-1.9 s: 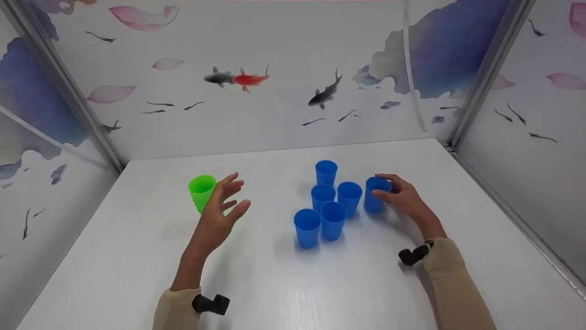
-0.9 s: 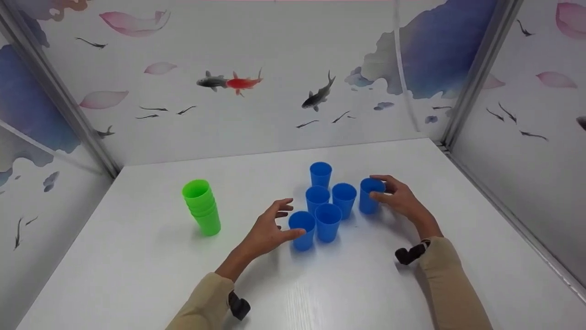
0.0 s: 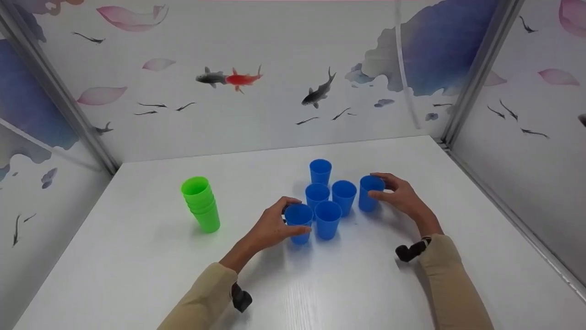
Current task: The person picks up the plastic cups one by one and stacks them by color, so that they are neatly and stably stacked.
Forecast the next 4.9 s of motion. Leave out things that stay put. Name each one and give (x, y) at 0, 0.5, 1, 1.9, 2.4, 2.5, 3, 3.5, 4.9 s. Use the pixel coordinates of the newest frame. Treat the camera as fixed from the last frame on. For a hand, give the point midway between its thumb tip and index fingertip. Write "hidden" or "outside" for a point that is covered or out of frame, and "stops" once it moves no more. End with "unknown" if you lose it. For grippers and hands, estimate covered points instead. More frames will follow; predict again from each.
blue plastic cup: (299, 224) (303, 194) (330, 168) (377, 163) (376, 169) (376, 169) (373, 184) stops
left hand: (309, 214) (314, 185) (341, 159) (383, 150) (382, 157) (381, 158) (378, 165) (359, 160) (321, 187)

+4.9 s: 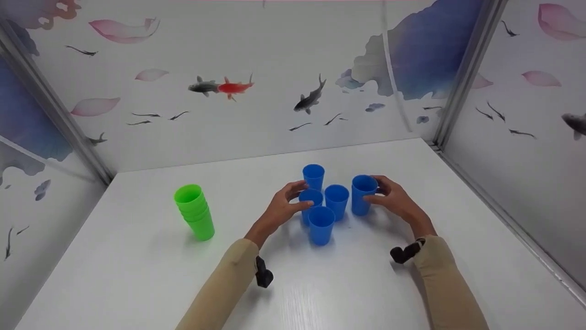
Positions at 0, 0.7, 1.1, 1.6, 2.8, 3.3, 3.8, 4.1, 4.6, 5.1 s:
blue plastic cup: (310, 203) (310, 203) (310, 202) (310, 202) (310, 174) (328, 155) (360, 157) (366, 165) (365, 184) (365, 185)
left hand: (314, 192) (314, 195) (314, 197) (314, 195) (313, 165) (331, 144) (363, 145) (369, 154) (367, 168) (354, 169)

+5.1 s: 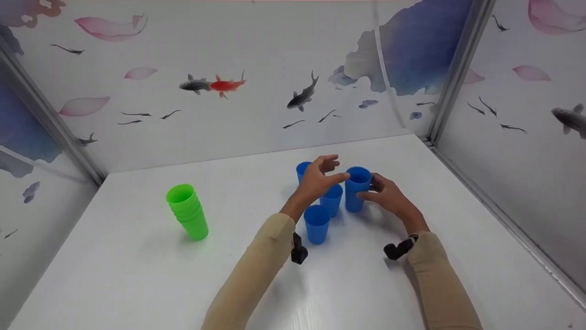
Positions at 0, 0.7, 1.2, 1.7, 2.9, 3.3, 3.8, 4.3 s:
blue plastic cup: (317, 225) (317, 225) (317, 225) (316, 223) (333, 159) (344, 161) (353, 160) (358, 160)
left hand: (347, 166) (334, 201) (328, 215) (325, 213) (337, 150) (348, 150) (356, 149) (360, 153)

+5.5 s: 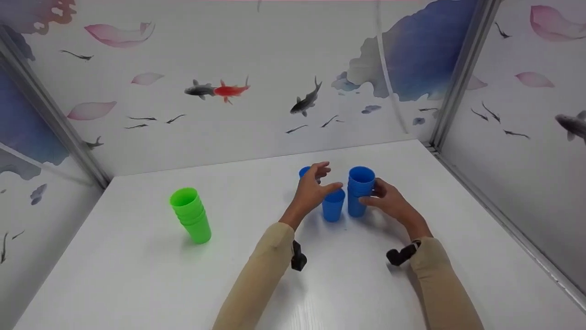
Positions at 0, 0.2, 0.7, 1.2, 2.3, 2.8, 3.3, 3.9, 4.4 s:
blue plastic cup: (333, 205) (333, 205) (333, 205) (332, 203) (331, 182) (341, 161) (355, 160) (360, 160) (362, 175)
left hand: (340, 173) (336, 178) (337, 190) (338, 194) (336, 171) (346, 151) (360, 149) (364, 151) (350, 156)

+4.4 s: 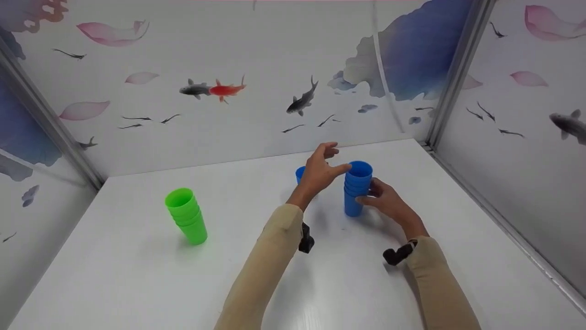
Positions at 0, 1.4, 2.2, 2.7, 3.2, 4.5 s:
blue plastic cup: (301, 175) (308, 182) (305, 182) (307, 171) (323, 154) (362, 171)
left hand: (347, 156) (309, 177) (307, 174) (309, 162) (325, 146) (363, 157)

